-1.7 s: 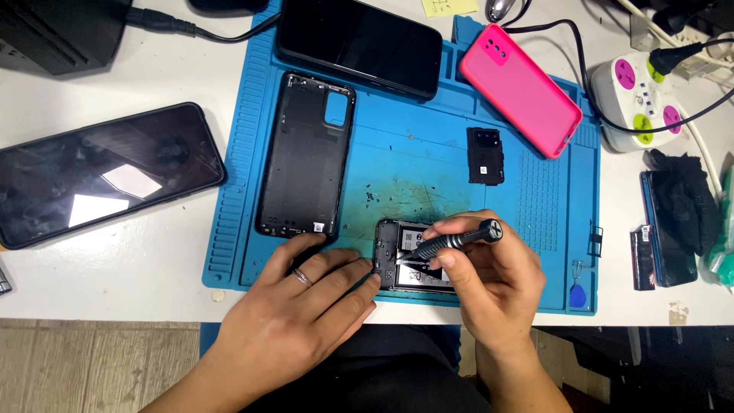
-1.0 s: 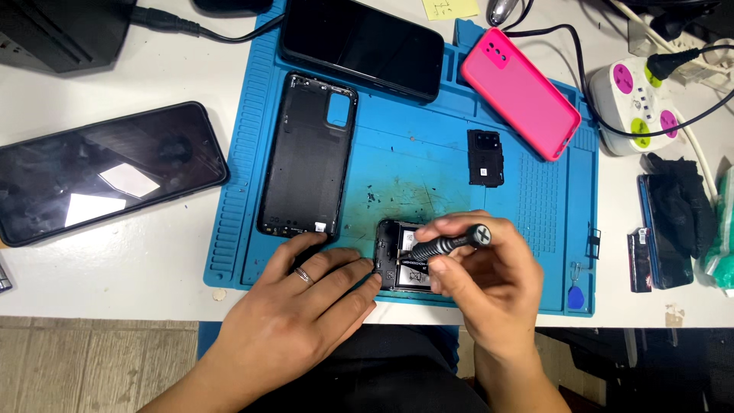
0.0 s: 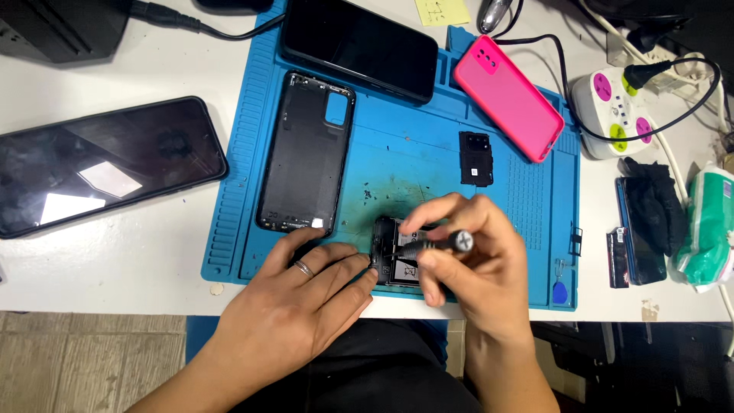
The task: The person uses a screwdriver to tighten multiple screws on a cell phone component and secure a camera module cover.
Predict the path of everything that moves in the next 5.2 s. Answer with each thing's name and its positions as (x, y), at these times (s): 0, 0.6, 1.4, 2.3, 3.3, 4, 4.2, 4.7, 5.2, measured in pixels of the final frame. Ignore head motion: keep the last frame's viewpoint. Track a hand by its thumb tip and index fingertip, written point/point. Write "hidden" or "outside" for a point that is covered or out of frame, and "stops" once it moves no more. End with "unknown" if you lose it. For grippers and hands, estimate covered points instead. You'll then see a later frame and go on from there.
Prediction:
black precision screwdriver: (436, 245) (431, 253) (444, 258) (433, 253) (561, 249) stops
left hand: (373, 294)/(374, 277) (374, 294)/(370, 279) (376, 293)/(375, 280) (374, 301)/(376, 282) (366, 180)/(365, 184) (383, 176)/(376, 181) (393, 176)/(390, 182) (396, 185)/(383, 206) (380, 255)/(377, 253)
right hand: (422, 252)/(439, 250) (436, 255)/(417, 241) (433, 262)/(429, 252) (433, 262)/(417, 250) (555, 244)/(568, 244) (548, 244)/(562, 245) stops

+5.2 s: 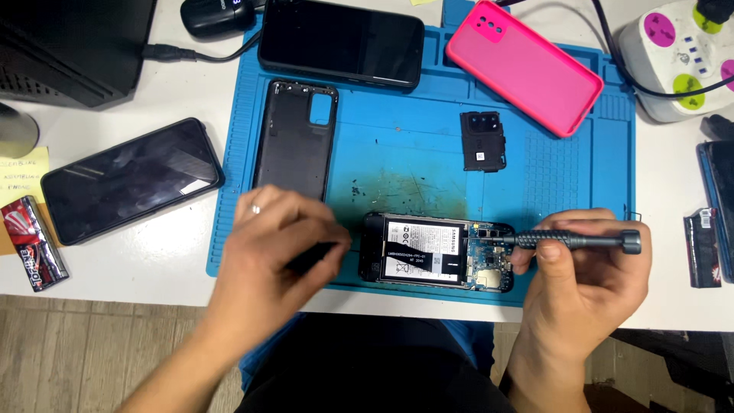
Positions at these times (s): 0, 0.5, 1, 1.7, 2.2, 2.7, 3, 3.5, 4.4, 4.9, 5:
black precision screwdriver: (564, 241) (563, 241) (563, 241) (561, 239) (558, 238) (535, 246) (433, 264) (423, 260) (388, 267) (374, 281) (369, 294)
left hand: (351, 253)/(347, 251) (360, 271)/(355, 282) (362, 277)/(361, 278) (346, 271)/(340, 285) (341, 294)/(360, 280) (346, 287)/(349, 278) (345, 287)/(349, 275) (335, 287)/(344, 277) (335, 287)/(344, 277) (333, 287)/(339, 281) (331, 289)/(337, 283)
right hand: (549, 237)/(576, 234) (548, 236)/(574, 231) (550, 237)/(578, 232) (548, 234)/(577, 231) (545, 236)/(574, 233) (525, 255)/(546, 241) (419, 277)/(425, 253) (412, 271)/(416, 249) (373, 282)/(376, 262) (361, 291)/(372, 264) (372, 292)/(359, 282)

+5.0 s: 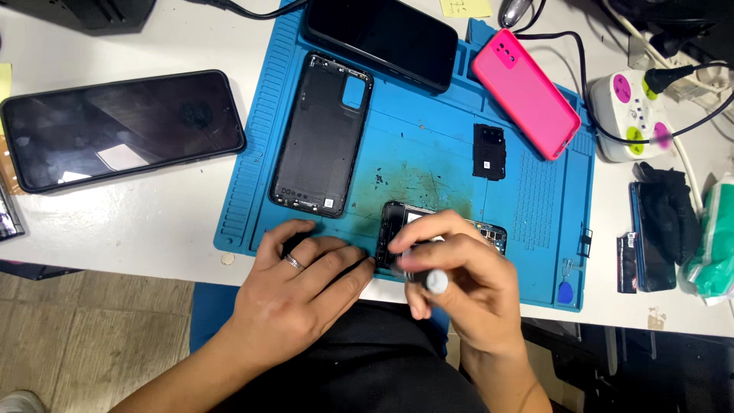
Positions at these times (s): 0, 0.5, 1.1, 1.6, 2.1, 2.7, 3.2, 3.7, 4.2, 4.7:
black precision screwdriver: (420, 276) (436, 270) (436, 265) (423, 264) (426, 275) (445, 264) (431, 267) (558, 239) (561, 250) (560, 250)
left hand: (365, 271)/(369, 266) (366, 269)/(365, 267) (359, 266)/(359, 269) (359, 269)/(361, 268) (356, 268)/(363, 268) (367, 269)/(366, 271) (368, 269)/(366, 271) (366, 209)/(360, 214) (379, 179)/(373, 192) (377, 217)/(390, 217)
right hand: (428, 273)/(405, 265) (417, 275)/(444, 267) (415, 272)/(442, 269) (428, 273)/(429, 243) (417, 282)/(407, 269) (411, 264)/(440, 263) (402, 285)/(414, 262) (544, 238)/(552, 236) (547, 249)/(563, 244) (548, 250)/(561, 245)

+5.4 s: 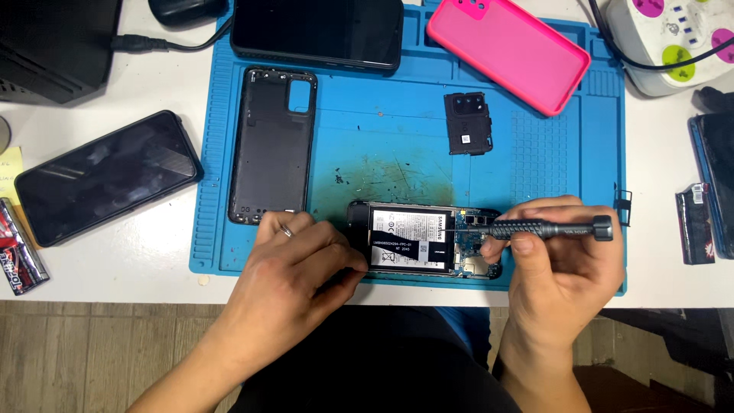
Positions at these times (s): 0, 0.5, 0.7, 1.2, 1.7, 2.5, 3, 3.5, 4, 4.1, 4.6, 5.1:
black precision screwdriver: (539, 229) (537, 231) (534, 231) (529, 230) (529, 233) (477, 244) (420, 299) (419, 297) (401, 273) (395, 258) (381, 256) (402, 245)
left hand: (361, 266)/(359, 271) (359, 268)/(356, 259) (357, 267)/(351, 259) (357, 262)/(351, 259) (358, 257)/(350, 263) (328, 261)/(332, 269) (319, 275)/(329, 267) (318, 274)/(327, 269) (319, 274)/(328, 269) (321, 273)/(327, 267) (316, 276)/(323, 270) (318, 274)/(323, 271)
right hand: (520, 230)/(544, 226) (517, 233)/(539, 225) (515, 231)/(537, 226) (511, 234)/(537, 225) (508, 235)/(530, 225) (466, 252)/(482, 231) (396, 301)/(412, 287) (394, 300)/(413, 284) (381, 285)/(393, 267) (377, 275)/(383, 255) (386, 263)/(384, 247) (412, 246)/(416, 235)

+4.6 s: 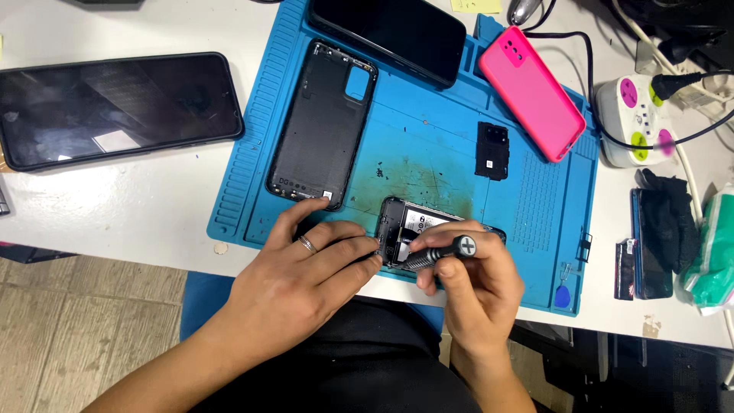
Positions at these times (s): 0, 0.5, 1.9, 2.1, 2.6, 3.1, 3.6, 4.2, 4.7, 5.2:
black precision screwdriver: (436, 254) (455, 247) (450, 252) (453, 252) (453, 251) (452, 255) (451, 258) (448, 265) (428, 247) (460, 263)
right hand: (446, 261)/(434, 246) (471, 249)/(467, 240) (462, 254)/(458, 245) (466, 254)/(462, 245) (468, 253)/(466, 246) (468, 258)/(463, 248) (464, 259)/(464, 251) (460, 272)/(461, 260) (420, 261)/(440, 244) (465, 259)/(468, 255)

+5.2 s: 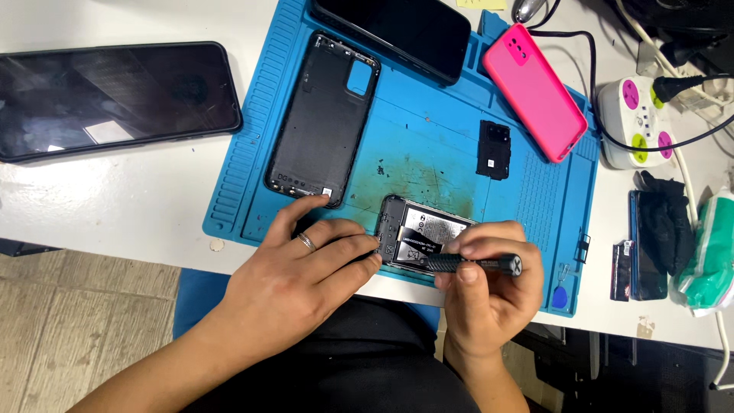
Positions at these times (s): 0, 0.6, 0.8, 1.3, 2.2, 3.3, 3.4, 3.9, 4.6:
black precision screwdriver: (464, 264) (458, 266) (457, 265) (451, 264) (440, 267) (455, 281) (454, 281) (455, 283) (461, 290)
right hand: (470, 261)/(472, 256) (463, 261)/(466, 258) (461, 263)/(466, 258) (453, 267)/(455, 259) (457, 277)/(432, 256) (456, 279)/(466, 272) (455, 280)/(465, 273) (456, 281)/(466, 274) (456, 285)/(468, 281)

